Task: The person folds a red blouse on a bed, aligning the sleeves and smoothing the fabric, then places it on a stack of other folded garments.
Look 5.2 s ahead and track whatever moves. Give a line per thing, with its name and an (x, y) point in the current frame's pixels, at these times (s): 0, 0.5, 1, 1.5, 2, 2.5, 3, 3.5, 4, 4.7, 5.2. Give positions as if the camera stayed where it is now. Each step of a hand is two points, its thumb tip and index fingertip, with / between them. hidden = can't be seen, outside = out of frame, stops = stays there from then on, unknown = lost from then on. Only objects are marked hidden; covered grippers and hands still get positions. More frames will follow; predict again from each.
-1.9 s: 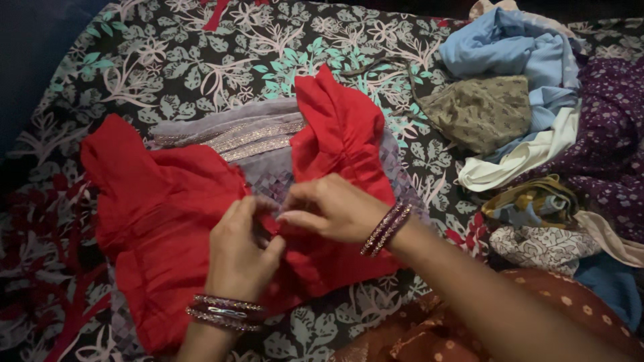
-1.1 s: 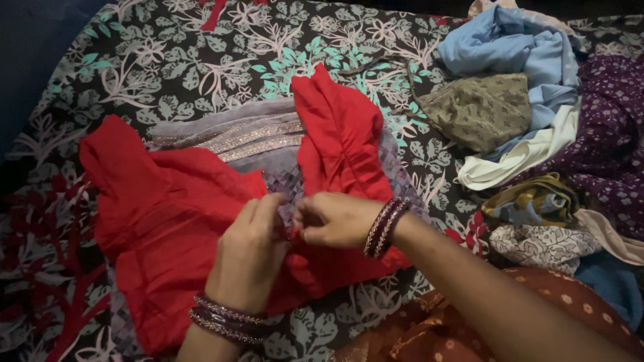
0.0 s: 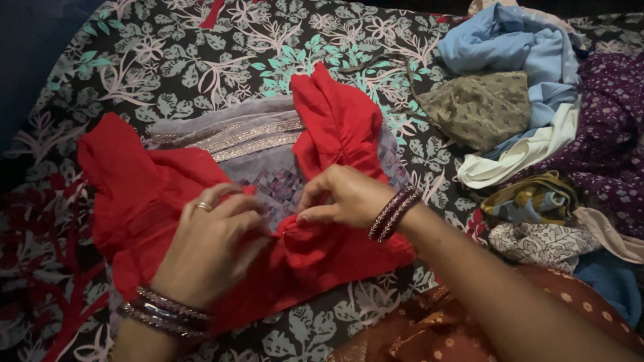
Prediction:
red blouse: (262, 243) (260, 240) (258, 231) (256, 226) (256, 222) (263, 236) (269, 243) stops
left hand: (262, 244)/(261, 233) (245, 222)/(246, 217) (230, 206)/(224, 197) (224, 205)/(222, 196) (215, 197)/(214, 187) (265, 219)/(271, 210) (285, 235)/(287, 227) (284, 233)/(273, 227) (275, 231)/(279, 226) (279, 226)/(271, 221) (246, 215)/(240, 215)
right hand: (301, 221)/(306, 216) (311, 216)/(313, 208) (310, 196)/(305, 192) (313, 178)/(314, 181) (320, 183)/(316, 184) (292, 206)/(295, 206) (302, 211)/(309, 202) (294, 222)/(294, 220) (298, 216)/(300, 215) (294, 222)/(292, 218) (297, 220)/(293, 212)

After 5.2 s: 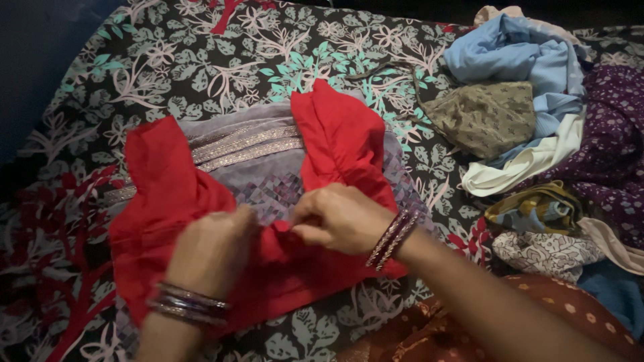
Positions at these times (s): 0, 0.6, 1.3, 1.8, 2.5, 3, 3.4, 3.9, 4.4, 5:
red blouse: (272, 251) (276, 253) (276, 253) (278, 253) (272, 252) (269, 239) (266, 238) (272, 237) (270, 239) (266, 235)
left hand: (251, 222)/(245, 222) (287, 234)/(277, 229) (286, 233)/(280, 229) (278, 231)/(273, 231) (270, 230)/(264, 226) (236, 215)/(234, 202) (240, 212)/(247, 206) (247, 212)/(251, 204) (261, 212)/(263, 208) (252, 209)/(253, 207)
right hand: (302, 228)/(298, 219) (296, 225)/(297, 224) (296, 227)/(296, 225) (303, 231)/(301, 221) (302, 232)/(304, 224) (313, 207)/(314, 197) (294, 206)/(292, 204) (300, 194)/(293, 192) (292, 202)/(286, 201) (290, 194)/(286, 198)

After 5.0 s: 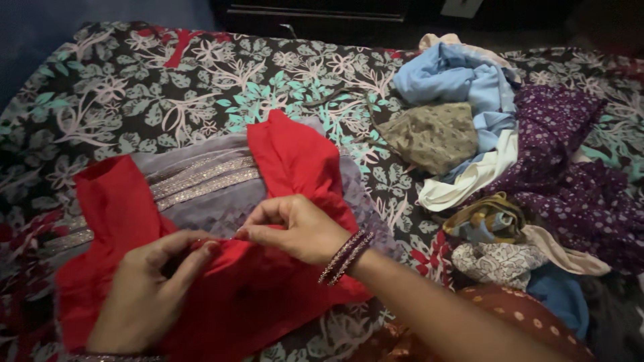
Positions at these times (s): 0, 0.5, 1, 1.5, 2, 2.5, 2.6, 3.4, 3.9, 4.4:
red blouse: (226, 276) (248, 272) (241, 273) (245, 266) (235, 255) (238, 272) (235, 277) (235, 286) stops
left hand: (210, 250)/(213, 247) (237, 264)/(247, 263) (251, 277)/(249, 273) (233, 264)/(228, 261) (212, 254)/(213, 249) (255, 267)/(238, 253) (245, 263)/(236, 252) (232, 258)/(232, 250) (228, 257)/(229, 249) (228, 252)/(231, 251)
right hand: (249, 232)/(246, 235) (256, 241)/(254, 240) (311, 265)/(309, 261) (296, 259)/(295, 255) (286, 242)/(278, 234) (262, 247)/(263, 245) (258, 255)/(255, 250) (248, 251)/(246, 252) (243, 251)/(243, 250) (238, 254)/(234, 249)

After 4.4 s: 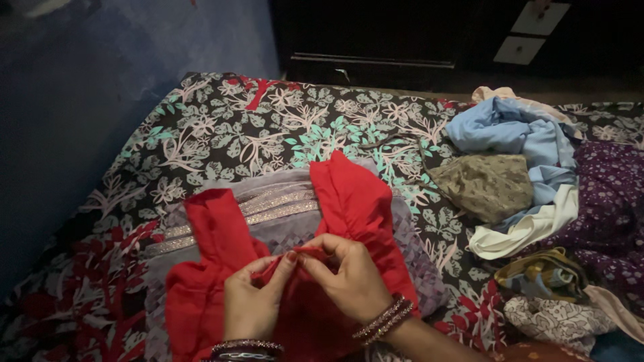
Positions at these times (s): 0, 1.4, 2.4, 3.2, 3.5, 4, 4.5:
left hand: (291, 258)/(292, 259) (217, 241)/(229, 228) (294, 265)/(287, 257) (302, 273)/(295, 263) (293, 269)/(286, 257) (291, 269)/(285, 258) (290, 264)/(289, 262)
right hand: (302, 259)/(298, 256) (343, 219)/(338, 217) (313, 261)/(305, 259) (309, 258)/(304, 257) (311, 263)/(305, 260) (317, 262)/(312, 258) (307, 274)/(301, 272)

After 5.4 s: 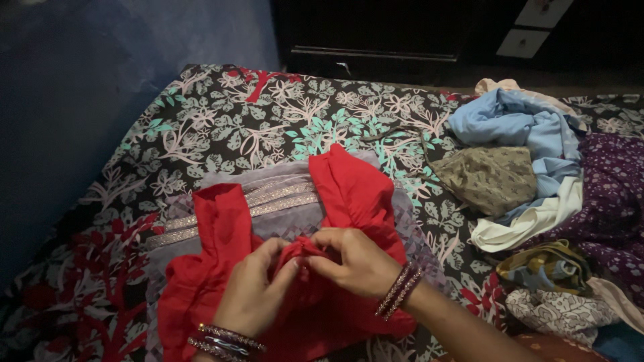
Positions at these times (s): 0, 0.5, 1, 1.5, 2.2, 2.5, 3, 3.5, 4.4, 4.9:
left hand: (297, 261)/(294, 256) (299, 270)/(297, 259) (297, 264)/(298, 254) (287, 262)/(282, 246) (284, 264)/(284, 249) (287, 262)/(287, 250) (289, 263)/(293, 251) (282, 257)/(281, 244) (285, 255)/(285, 245) (295, 258)/(294, 251)
right hand: (308, 264)/(304, 262) (315, 265)/(308, 262) (315, 256)/(309, 252) (310, 260)/(307, 261) (305, 266)/(299, 257) (309, 264)/(301, 256) (310, 257)/(301, 250) (315, 253)/(311, 243) (304, 255)/(306, 251) (314, 256)/(314, 256)

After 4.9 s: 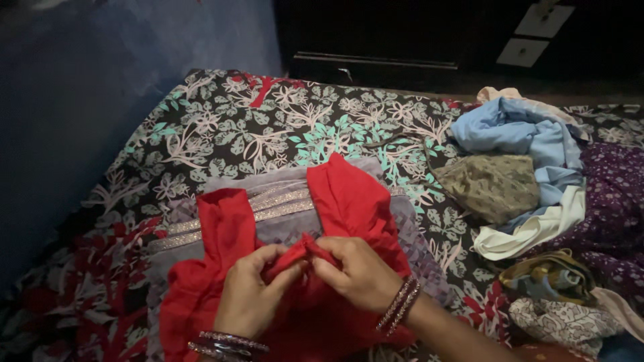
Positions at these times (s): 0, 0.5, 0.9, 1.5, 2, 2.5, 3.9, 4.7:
left hand: (296, 267)/(296, 259) (295, 262)/(293, 260) (289, 259)/(289, 256) (293, 281)/(299, 272) (285, 278)/(282, 266) (296, 277)/(290, 265) (275, 279)/(286, 259) (226, 245)/(213, 229)
right hand: (316, 266)/(315, 265) (314, 264)/(315, 266) (305, 268)/(301, 263) (313, 261)/(305, 255) (310, 273)/(304, 266) (313, 274)/(301, 253) (318, 272)/(310, 256) (325, 254)/(333, 239)

